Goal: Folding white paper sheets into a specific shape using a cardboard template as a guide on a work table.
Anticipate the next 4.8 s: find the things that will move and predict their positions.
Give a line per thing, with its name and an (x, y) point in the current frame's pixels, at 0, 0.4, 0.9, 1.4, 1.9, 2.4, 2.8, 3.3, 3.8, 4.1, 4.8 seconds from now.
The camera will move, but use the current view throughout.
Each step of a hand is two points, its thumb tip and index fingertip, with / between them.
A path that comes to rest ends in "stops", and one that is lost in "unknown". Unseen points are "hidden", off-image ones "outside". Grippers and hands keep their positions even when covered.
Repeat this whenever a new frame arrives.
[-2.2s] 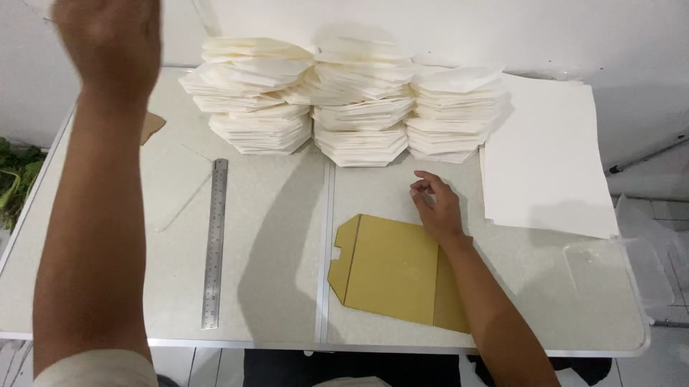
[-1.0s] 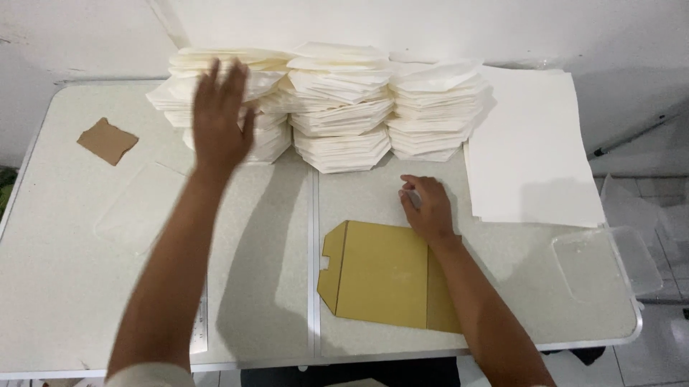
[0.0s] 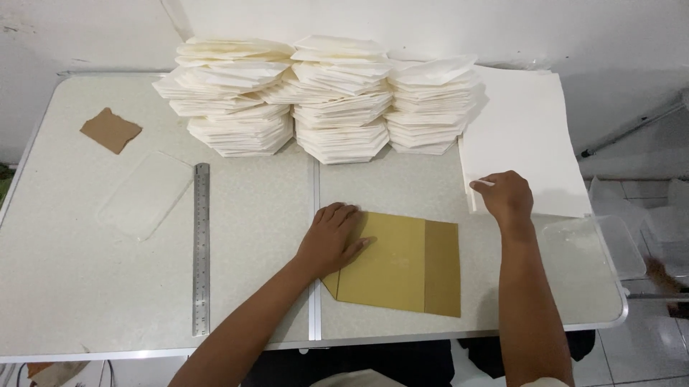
yellow-brown cardboard template: (393, 262) (393, 262) (392, 262) (391, 260) (391, 261) (390, 263) (385, 264) (385, 264) (385, 264) (408, 269) (417, 271)
white paper sheet: (521, 141) (522, 142) (520, 140) (520, 139) (519, 138) (546, 154) (371, 202) (375, 203) (347, 223) (298, 236) (306, 227)
left hand: (367, 239)/(362, 215) (367, 239)/(362, 216) (366, 238)/(362, 215) (367, 238)/(362, 216) (366, 237)/(363, 214) (369, 241)/(364, 208) (354, 231)/(322, 179) (285, 188)/(269, 156) (268, 188)/(251, 169) (230, 200)/(201, 177) (336, 287)/(328, 235)
right hand: (478, 182)/(484, 183) (468, 184)/(484, 188) (467, 179)/(490, 190) (470, 179)/(491, 189) (534, 158)/(531, 156) (470, 183)/(477, 185) (440, 213)/(426, 206) (449, 146)/(463, 128) (439, 167)/(446, 154) (421, 261)/(418, 198) (429, 261)/(440, 233)

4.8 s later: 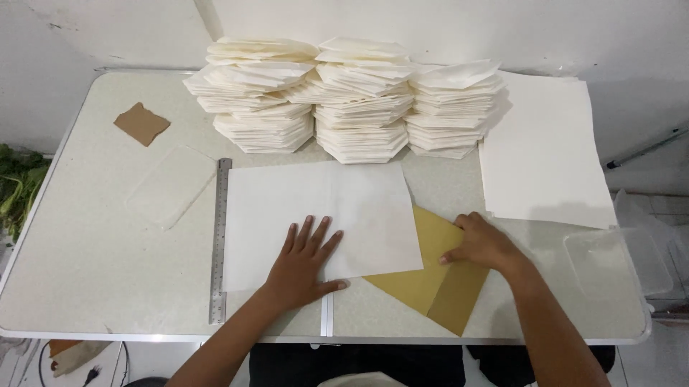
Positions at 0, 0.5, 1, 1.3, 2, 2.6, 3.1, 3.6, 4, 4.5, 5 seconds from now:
yellow-brown cardboard template: (431, 269) (506, 200) (514, 161) (448, 220) (376, 173) (402, 193) (384, 211) (375, 213) (374, 215) (375, 220) (369, 237)
white paper sheet: (321, 223) (336, 228) (374, 247) (378, 267) (378, 267) (350, 248) (357, 281) (347, 281) (344, 279) (344, 284) (343, 302)
left hand: (348, 284)/(342, 232) (361, 302)/(358, 245) (388, 303)/(384, 249) (358, 238)/(344, 189) (340, 221)/(339, 213) (349, 274)/(336, 231) (348, 282)/(323, 238) (319, 236)/(300, 183) (319, 236)/(303, 201) (309, 235)/(289, 211) (289, 249)/(276, 219)
right hand: (442, 264)/(454, 237) (569, 184)/(570, 172) (611, 144)/(651, 116) (503, 171)/(526, 139) (427, 204)/(458, 174) (429, 220)/(436, 202) (415, 229)/(420, 213) (407, 234)/(413, 216) (407, 235)/(414, 217) (407, 237)/(414, 218) (401, 251)/(411, 226)

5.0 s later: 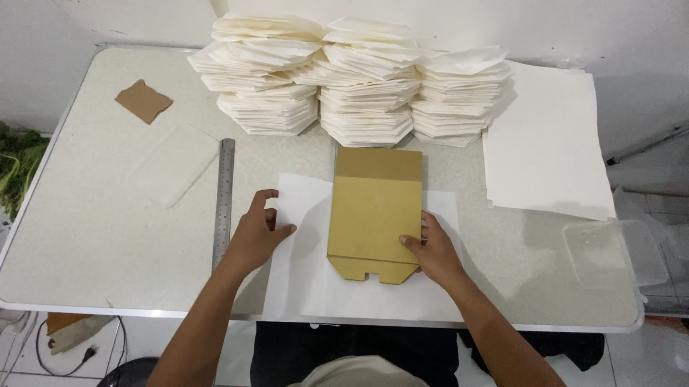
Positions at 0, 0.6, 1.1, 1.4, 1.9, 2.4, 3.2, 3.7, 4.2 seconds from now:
yellow-brown cardboard template: (376, 214) (377, 221) (377, 220) (376, 220) (374, 219) (374, 212) (373, 209) (384, 206) (395, 201)
white paper sheet: (344, 282) (344, 288) (355, 293) (354, 291) (355, 289) (354, 289) (356, 287) (358, 282) (366, 273)
left hand: (291, 230)/(279, 200) (338, 264)/(313, 206) (356, 280)/(333, 216) (356, 280)/(332, 217) (355, 280)/(330, 214) (323, 231)/(290, 184) (309, 225)/(295, 220) (365, 218)/(358, 223) (378, 235)/(375, 230)
right hand: (403, 235)/(412, 213) (381, 272)/(413, 220) (373, 278)/(377, 226) (396, 244)/(420, 207) (425, 237)/(418, 215) (419, 175)/(413, 183) (419, 167)/(415, 180) stops

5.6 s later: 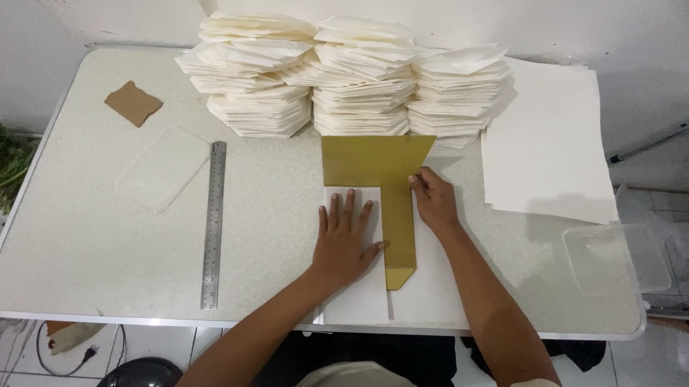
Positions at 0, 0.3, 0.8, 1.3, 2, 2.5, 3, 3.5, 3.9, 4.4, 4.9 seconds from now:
yellow-brown cardboard template: (392, 210) (378, 211) (375, 215) (357, 218) (365, 213) (365, 214) (363, 213) (365, 214) stops
white paper sheet: (369, 277) (356, 264) (352, 262) (356, 300) (342, 275) (345, 286) (334, 264) (337, 275) (341, 263) stops
left hand: (382, 243)/(370, 203) (353, 231)/(337, 193) (334, 209)/(302, 171) (321, 186)/(317, 175) (340, 245)/(326, 210) (351, 246)/(341, 212) (325, 222)/(312, 191) (336, 218)/(317, 191) (324, 239)/(328, 206) (333, 236)/(333, 203) (338, 227)/(330, 198)
right hand: (412, 171)/(410, 188) (402, 179)/(404, 198) (397, 185)/(401, 199) (393, 187)/(399, 196) (393, 188)/(397, 196) (393, 187)/(397, 196) (393, 188)/(397, 195) (393, 188)/(397, 198) (391, 185)/(391, 198) (397, 186)/(394, 201) (396, 198)/(391, 181)

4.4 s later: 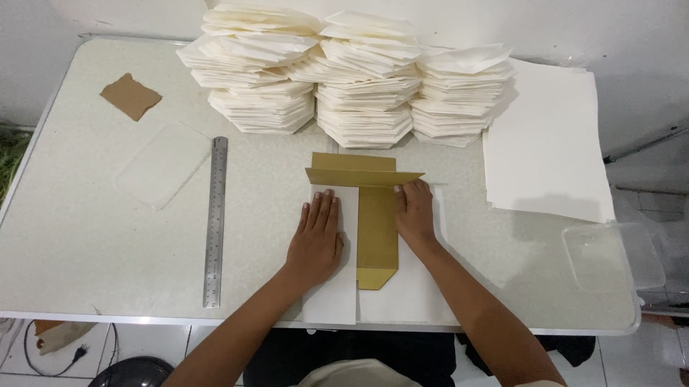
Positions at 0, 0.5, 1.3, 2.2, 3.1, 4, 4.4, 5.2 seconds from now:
yellow-brown cardboard template: (374, 213) (376, 214) (379, 218) (370, 211) (371, 197) (349, 162) stops
left hand: (337, 234)/(337, 201) (342, 225)/(333, 196) (350, 216)/(323, 183) (343, 203)/(309, 167) (345, 233)/(336, 200) (348, 249)/(346, 213) (324, 303)/(347, 275) (309, 291)/(303, 311)
right hand: (400, 185)/(396, 199) (399, 196)/(394, 179) (339, 299)/(351, 316) (355, 279)/(360, 295) (364, 278)/(369, 289) (352, 214)/(340, 192) stops

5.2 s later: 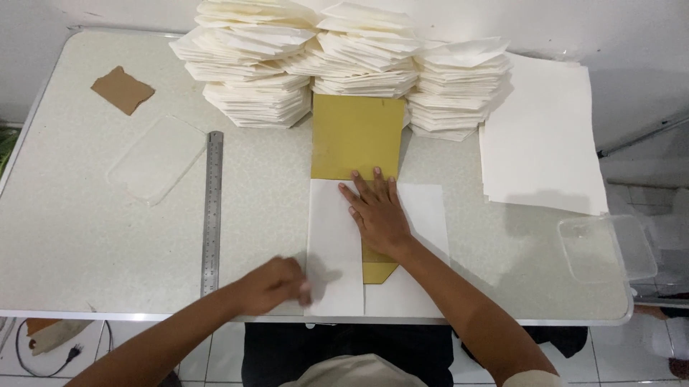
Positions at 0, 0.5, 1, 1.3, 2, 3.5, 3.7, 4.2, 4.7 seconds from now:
yellow-brown cardboard template: (357, 154) (363, 155) (363, 155) (363, 155) (363, 155) (359, 135) (362, 136) (366, 134) (362, 127)
left hand: (309, 285)/(303, 306) (352, 217)/(346, 186) (352, 217)/(347, 187) (352, 219)/(347, 188) (356, 223)/(349, 189) (365, 234)/(356, 194) (365, 235)/(365, 197) (364, 237)/(367, 200) (364, 225)/(366, 188)
right hand: (352, 208)/(340, 185) (382, 198)/(397, 168) (405, 220)/(431, 196) (431, 201)/(449, 169) (357, 200)/(349, 180) (385, 187)/(394, 165) (395, 186)/(389, 180) (399, 184)/(392, 185) (397, 177)/(390, 171)

